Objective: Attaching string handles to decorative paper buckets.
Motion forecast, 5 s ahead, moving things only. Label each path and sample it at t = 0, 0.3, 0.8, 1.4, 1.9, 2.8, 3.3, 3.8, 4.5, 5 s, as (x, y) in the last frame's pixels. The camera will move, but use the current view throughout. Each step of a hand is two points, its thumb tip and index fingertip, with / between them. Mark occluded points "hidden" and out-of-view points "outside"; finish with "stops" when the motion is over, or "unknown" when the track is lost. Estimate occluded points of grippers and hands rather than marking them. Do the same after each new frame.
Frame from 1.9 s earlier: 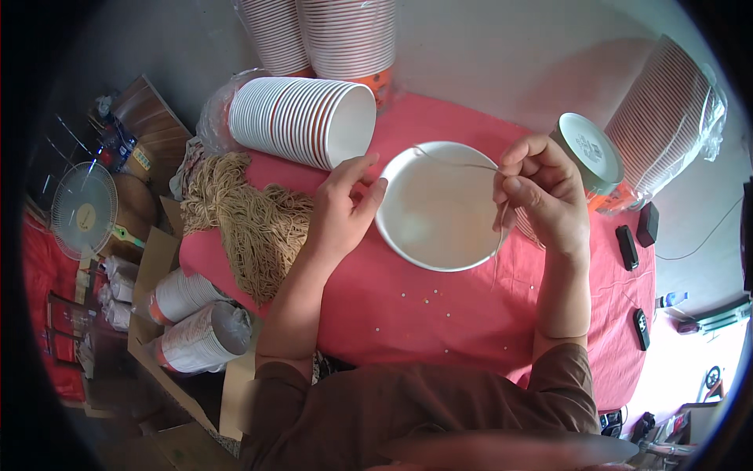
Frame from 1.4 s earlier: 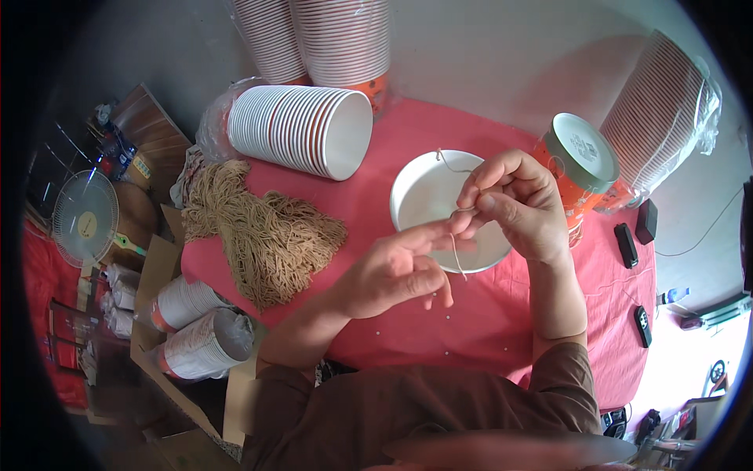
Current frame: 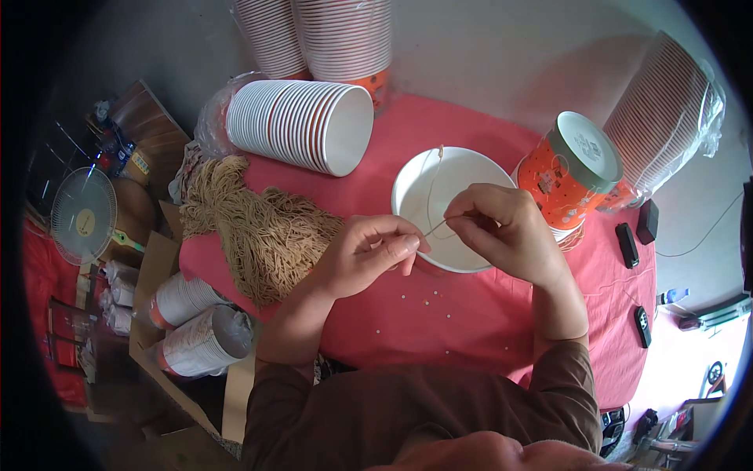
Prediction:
orange Halloween paper bucket: (452, 207) (452, 207) (452, 207) (449, 185) (461, 173) (457, 173) (450, 187) (448, 183) (450, 189) (451, 189)
tan twine string: (437, 225) (439, 219) (445, 199) (451, 192) (454, 171) (460, 171) (462, 171) (460, 170) (440, 229) (440, 209)
left hand: (416, 241)/(424, 250) (412, 239)/(420, 248) (422, 244)/(425, 236) (427, 247)/(425, 226) (405, 236)/(417, 219) (405, 234)/(412, 218) (413, 221)/(411, 197) (422, 233)/(416, 224) (363, 188)/(369, 185) (418, 201)/(422, 199)
right hand: (457, 224)/(454, 220) (460, 220)/(450, 204) (455, 235)/(451, 234) (478, 221)/(477, 215) (468, 227)/(470, 222) (453, 240)/(453, 235) (445, 238)/(441, 226) (434, 241)/(436, 221) (461, 215)/(459, 210) (463, 217)/(452, 209)

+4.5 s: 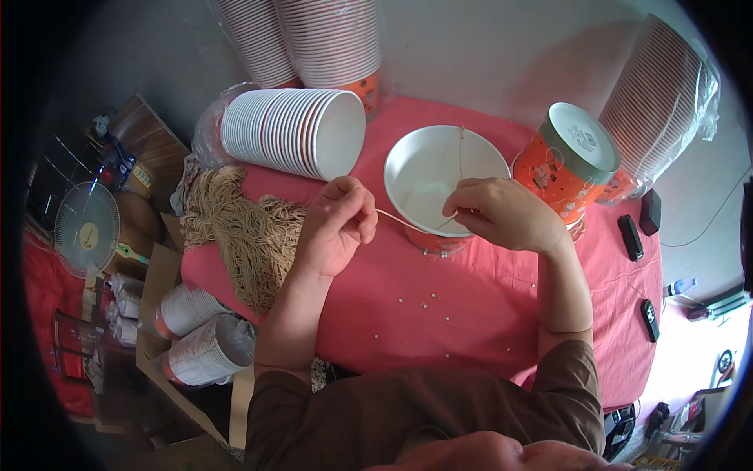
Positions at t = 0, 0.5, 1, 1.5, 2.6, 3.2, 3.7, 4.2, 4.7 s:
tan twine string: (433, 230) (432, 209) (434, 213) (424, 206) (421, 219) (424, 224) (425, 227) (416, 222) (409, 225)
left hand: (354, 192)/(359, 188) (410, 202)/(415, 200) (431, 221)/(434, 228) (406, 201)/(412, 207) (411, 221)/(418, 218) (417, 229)/(415, 225) (415, 226)/(414, 218) (402, 212)/(402, 213) (394, 218)/(400, 218)
right hand: (455, 214)/(453, 209) (456, 216)/(443, 208) (440, 213)/(430, 201) (434, 215)/(436, 205) (432, 220)/(433, 213) (428, 219)/(433, 220) (425, 219)/(429, 232) (414, 238)/(431, 213) (424, 230)/(418, 219)

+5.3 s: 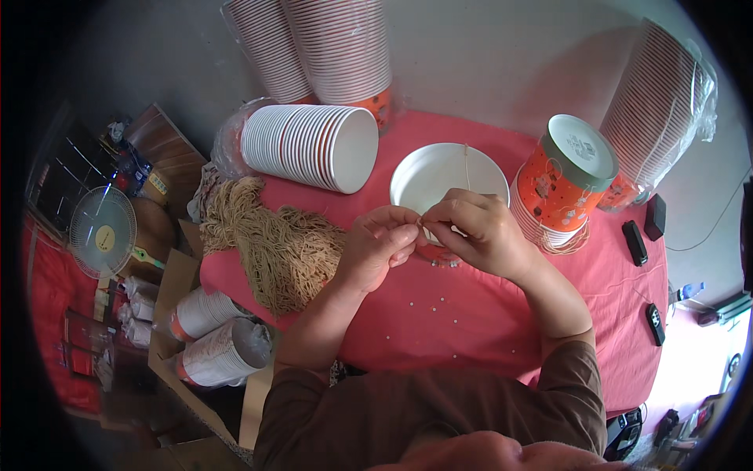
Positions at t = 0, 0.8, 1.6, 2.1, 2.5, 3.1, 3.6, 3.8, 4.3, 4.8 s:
tan twine string: (421, 224) (428, 222) (427, 225) (429, 229) (428, 228) (429, 231) (444, 210) (457, 196) stops
left hand: (409, 226)/(416, 221) (420, 225)/(416, 218) (410, 220)/(405, 216) (424, 238)/(422, 230) (419, 236)/(415, 233) (422, 241)/(417, 231) (413, 236)/(409, 233) (412, 236)/(407, 236) (401, 236)/(404, 229) (401, 238)/(405, 229)
right hand: (435, 228)/(434, 222) (442, 234)/(444, 225) (449, 224)/(455, 212) (441, 241)/(445, 226) (442, 233)/(446, 219) (445, 238)/(445, 227) (470, 205)/(474, 198) (495, 175)/(499, 172) (494, 168)/(498, 167) (496, 167)/(497, 163)

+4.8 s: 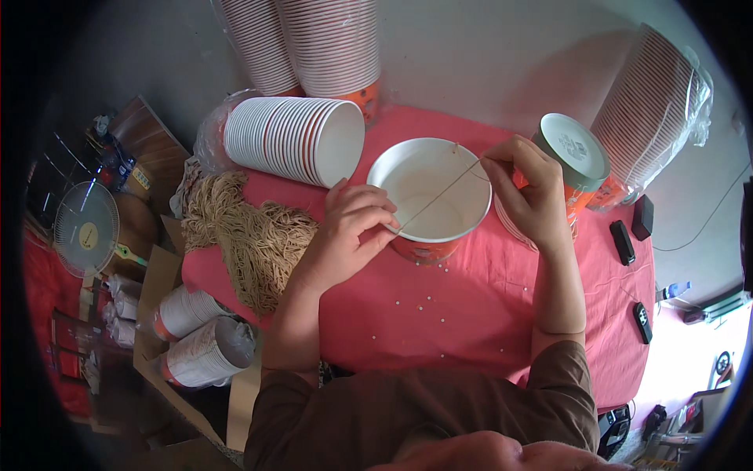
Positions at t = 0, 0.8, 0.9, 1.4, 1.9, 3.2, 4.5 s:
orange Halloween paper bucket: (428, 197) (410, 199) (419, 204) (601, 127) (564, 156) (556, 170) (556, 170)
tan twine string: (445, 191) (400, 159) (409, 157) (601, 208) (556, 202) hidden hidden
left hand: (388, 236)/(392, 226) (347, 173)/(361, 167) (353, 174)/(368, 168) (377, 186)/(384, 183) (378, 189)/(386, 186) (307, 165)/(306, 160) (321, 174)/(301, 143)
right hand: (489, 165)/(490, 161) (455, 231)/(444, 183) (468, 214)/(455, 178) (667, 89)/(656, 79) (617, 129)/(605, 115) (606, 140)/(611, 143) (357, 194)/(354, 188)

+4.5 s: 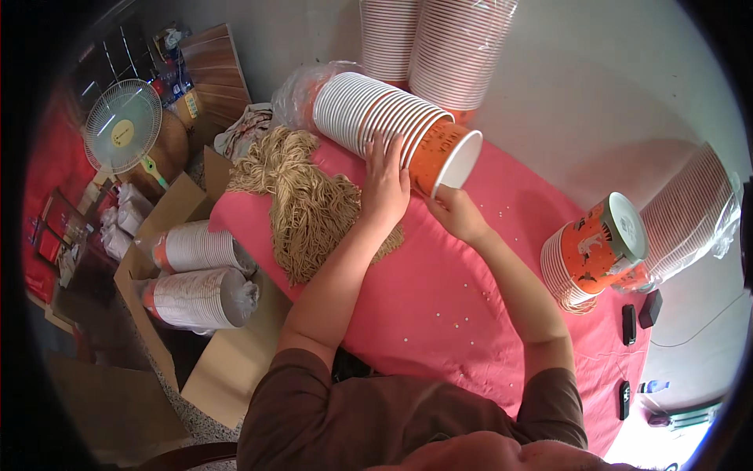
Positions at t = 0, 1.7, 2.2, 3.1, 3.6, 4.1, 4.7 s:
orange Halloween paper bucket: (445, 159) (504, 206) (513, 223) (499, 233) (505, 216) stops
left hand: (404, 170)/(398, 134) (472, 239)/(458, 161) (484, 273)/(505, 237) (486, 258)/(472, 173) (489, 259)/(482, 179) (489, 259)/(482, 181) (488, 240)/(471, 182)
right hand: (430, 201)/(428, 195) (525, 255)/(523, 243) (579, 201)/(543, 181) (523, 264)/(508, 237) (515, 247)/(511, 236) (513, 252)/(507, 238) (503, 259)/(494, 247)

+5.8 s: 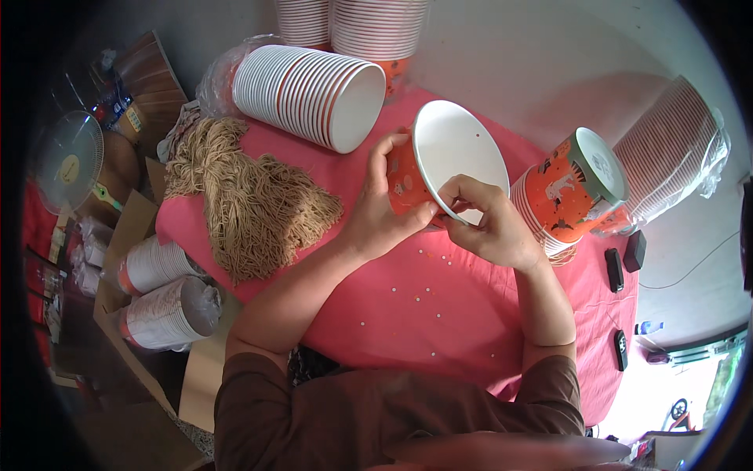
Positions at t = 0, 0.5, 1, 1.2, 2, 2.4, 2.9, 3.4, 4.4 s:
orange Halloween paper bucket: (446, 165) (447, 165) (451, 181) (449, 194) (456, 187) (456, 187) (457, 187) (466, 182) (467, 180)
tan twine string: hidden hidden hidden hidden hidden hidden hidden (433, 219) (441, 202)
left hand: (439, 208)/(404, 133) (436, 211)/(403, 133) (434, 217)/(418, 142) (398, 186)/(398, 160) (298, 184)/(300, 184) (314, 173)/(317, 175) (341, 164)/(338, 161) (421, 223)/(421, 215) (429, 208)/(420, 205)
right hand: (453, 222)/(446, 207) (455, 224)/(440, 212) (464, 223)/(458, 205) (463, 235)/(459, 220) (445, 228)/(446, 219) (445, 231)/(446, 220) (446, 230)/(446, 220) (449, 215)/(460, 202) (455, 198)/(446, 195)

